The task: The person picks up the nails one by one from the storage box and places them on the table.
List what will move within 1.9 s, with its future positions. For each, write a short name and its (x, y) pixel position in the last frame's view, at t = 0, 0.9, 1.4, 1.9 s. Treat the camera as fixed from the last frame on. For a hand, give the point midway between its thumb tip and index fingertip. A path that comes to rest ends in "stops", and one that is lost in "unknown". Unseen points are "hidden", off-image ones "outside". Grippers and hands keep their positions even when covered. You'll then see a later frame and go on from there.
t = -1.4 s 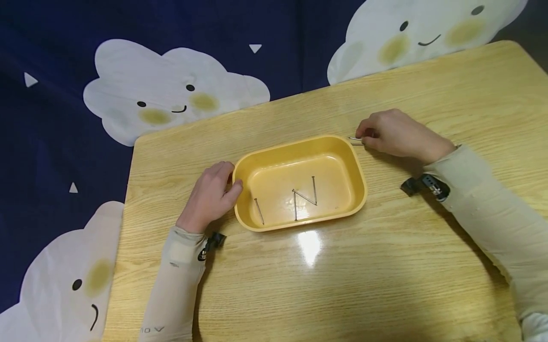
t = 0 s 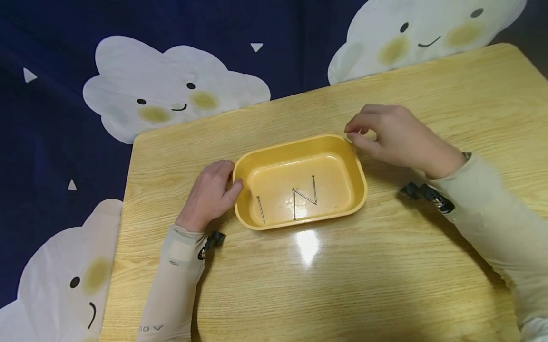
right hand: (352, 136) (336, 160) (330, 167) (322, 175)

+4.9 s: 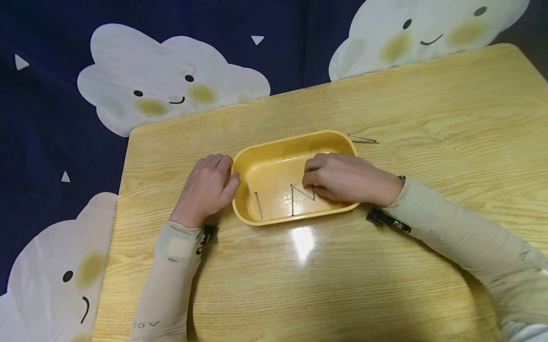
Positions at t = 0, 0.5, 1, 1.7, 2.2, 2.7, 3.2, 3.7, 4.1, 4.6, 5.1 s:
right hand: (312, 188) (313, 188) (316, 188) (318, 189) (318, 192) (315, 194) (316, 193) (316, 192) (319, 189) (324, 191) (325, 192)

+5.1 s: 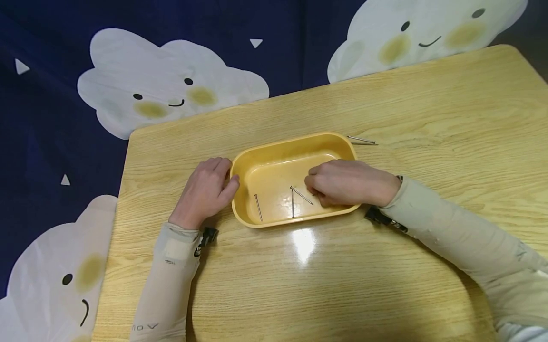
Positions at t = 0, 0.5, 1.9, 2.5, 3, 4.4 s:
right hand: (324, 194) (322, 192) (313, 189) (310, 188) (310, 186) (316, 178)

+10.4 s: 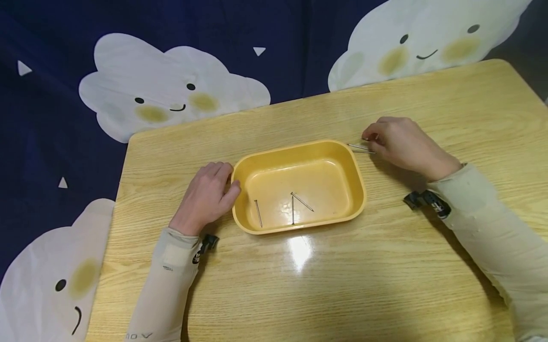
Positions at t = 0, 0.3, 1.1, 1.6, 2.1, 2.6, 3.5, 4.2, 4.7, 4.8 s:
right hand: (368, 140) (369, 141) (372, 143) (373, 143) (373, 143) (372, 144) (367, 139) (364, 140) (359, 144) (358, 145)

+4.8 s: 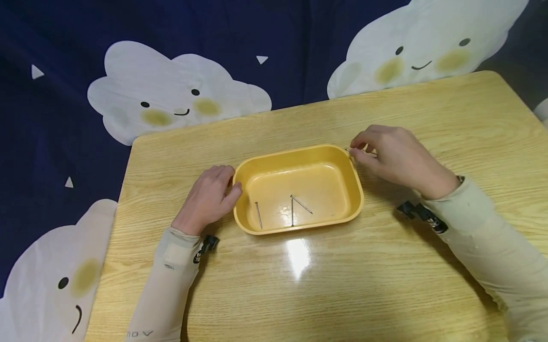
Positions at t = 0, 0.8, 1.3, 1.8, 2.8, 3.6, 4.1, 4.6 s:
right hand: (355, 150) (349, 156) (342, 164) (332, 173) (318, 190) (300, 196) stops

